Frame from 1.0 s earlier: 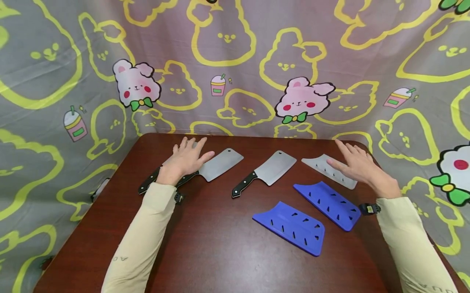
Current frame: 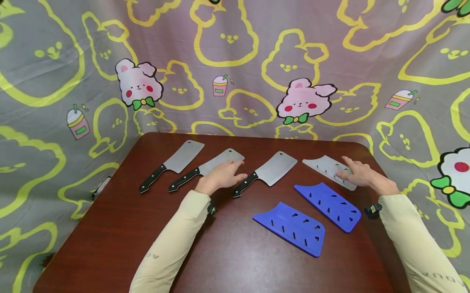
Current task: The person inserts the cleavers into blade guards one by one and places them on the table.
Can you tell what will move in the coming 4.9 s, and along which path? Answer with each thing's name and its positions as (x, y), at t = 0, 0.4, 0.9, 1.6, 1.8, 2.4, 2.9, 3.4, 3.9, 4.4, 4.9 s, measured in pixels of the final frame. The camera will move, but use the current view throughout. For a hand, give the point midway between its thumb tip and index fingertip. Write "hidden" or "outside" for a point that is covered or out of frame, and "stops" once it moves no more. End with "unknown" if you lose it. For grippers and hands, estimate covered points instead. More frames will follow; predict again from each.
steel cleaver with black handle: (269, 171) (269, 171) (270, 171) (267, 173) (267, 172) (272, 170) (266, 165) (257, 158) (253, 153) (255, 146) (256, 146)
translucent white blade guard: (330, 170) (330, 170) (331, 170) (334, 168) (336, 167) (336, 163) (337, 157) (338, 155) (333, 155) (329, 155) (329, 154)
left hand: (245, 169) (247, 178) (246, 183) (240, 184) (239, 185) (243, 177) (237, 174) (223, 164) (218, 161) (215, 158) (216, 158)
right hand: (341, 165) (343, 170) (342, 170) (348, 169) (351, 169) (347, 159) (352, 146) (358, 136) (353, 136) (351, 133) (352, 132)

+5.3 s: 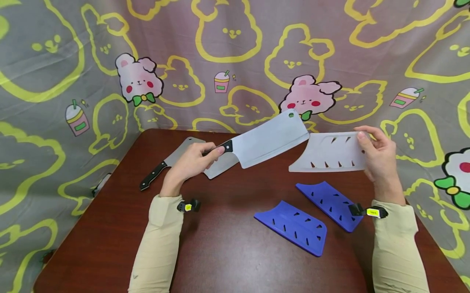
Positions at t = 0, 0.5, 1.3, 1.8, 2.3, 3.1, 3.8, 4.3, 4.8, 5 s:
steel cleaver with black handle: (258, 145) (261, 148) (257, 170) (258, 170) (272, 172) (279, 170) (286, 162) (292, 159) (296, 164) (298, 163)
translucent white blade guard: (333, 152) (336, 152) (336, 158) (323, 160) (299, 166) (296, 167) (302, 161) (307, 158) (309, 162) (309, 161)
left hand: (219, 157) (218, 163) (216, 173) (217, 170) (231, 172) (242, 170) (254, 153) (255, 157) (263, 163) (266, 162)
right hand: (358, 130) (362, 129) (357, 132) (342, 134) (320, 141) (313, 146) (318, 151) (324, 148) (322, 156) (324, 153)

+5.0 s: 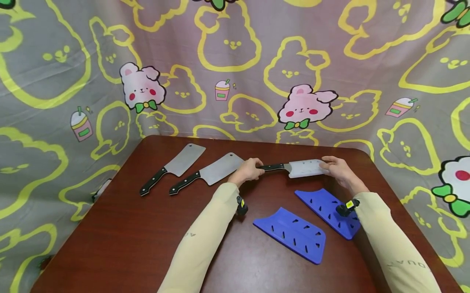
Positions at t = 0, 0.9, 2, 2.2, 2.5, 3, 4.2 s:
blue slotted blade guard: (328, 210) (328, 210) (328, 210) (328, 210) (328, 210) (329, 210) (329, 198)
left hand: (264, 168) (261, 164) (224, 165) (215, 167) (206, 170) (197, 176) (194, 181)
right hand: (322, 160) (327, 161) (331, 185) (331, 191) (330, 200) (333, 211) (335, 198)

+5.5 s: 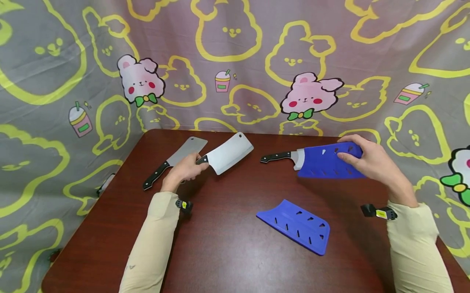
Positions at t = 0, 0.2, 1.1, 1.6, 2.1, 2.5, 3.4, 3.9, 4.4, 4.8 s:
steel cleaver with black handle: (222, 157) (226, 154) (241, 144) (245, 145) (246, 145) (246, 145) (247, 162) (249, 179) (253, 169) (255, 170)
blue slotted blade guard: (330, 161) (330, 156) (332, 148) (329, 147) (326, 148) (324, 148) (327, 152) (319, 164) (319, 157) (303, 161)
left hand: (204, 165) (207, 160) (213, 153) (216, 154) (218, 153) (220, 155) (220, 168) (225, 176) (230, 171) (234, 170)
right hand: (340, 147) (341, 141) (356, 127) (354, 126) (351, 127) (350, 127) (354, 125) (344, 131) (344, 129) (325, 133)

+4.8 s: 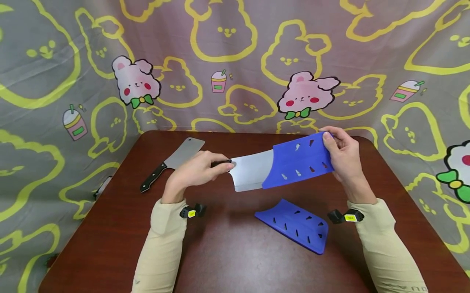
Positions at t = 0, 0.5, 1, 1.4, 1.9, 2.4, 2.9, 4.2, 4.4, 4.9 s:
steel cleaver with black handle: (251, 171) (251, 171) (260, 172) (258, 171) (261, 173) (262, 180) (257, 178) (253, 183) stops
blue slotted blade guard: (300, 160) (298, 160) (281, 168) (276, 168) (280, 171) (277, 180) (270, 178) (266, 182) stops
left hand: (231, 171) (233, 171) (241, 172) (243, 169) (248, 171) (246, 181) (240, 177) (222, 168) (215, 167) (197, 163)
right hand: (321, 132) (317, 134) (300, 142) (296, 143) (297, 150) (292, 166) (285, 175) (290, 188) (291, 190) (291, 200)

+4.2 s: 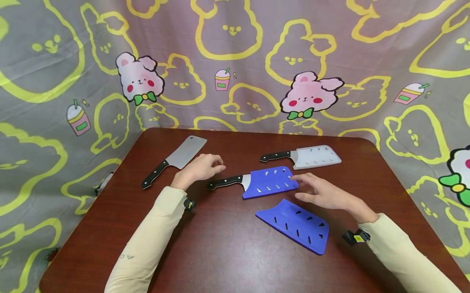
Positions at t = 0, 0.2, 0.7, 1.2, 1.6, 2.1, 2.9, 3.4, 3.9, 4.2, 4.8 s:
steel cleaver with black handle: (181, 156) (181, 156) (181, 156) (181, 156) (181, 156) (183, 155) (183, 156) (187, 152) (197, 147) (206, 147) (229, 139)
blue slotted blade guard: (297, 225) (297, 225) (297, 225) (297, 225) (297, 225) (295, 224) (293, 213) (290, 206) (298, 194) (303, 186) (307, 165)
left hand: (224, 167) (218, 166) (199, 161) (183, 159) (175, 161) (167, 164) (165, 170) (169, 163) (180, 157) (190, 156) (208, 148)
right hand: (293, 188) (293, 190) (293, 200) (293, 210) (296, 217) (303, 221) (303, 211) (300, 206) (305, 186) (309, 173) (321, 142)

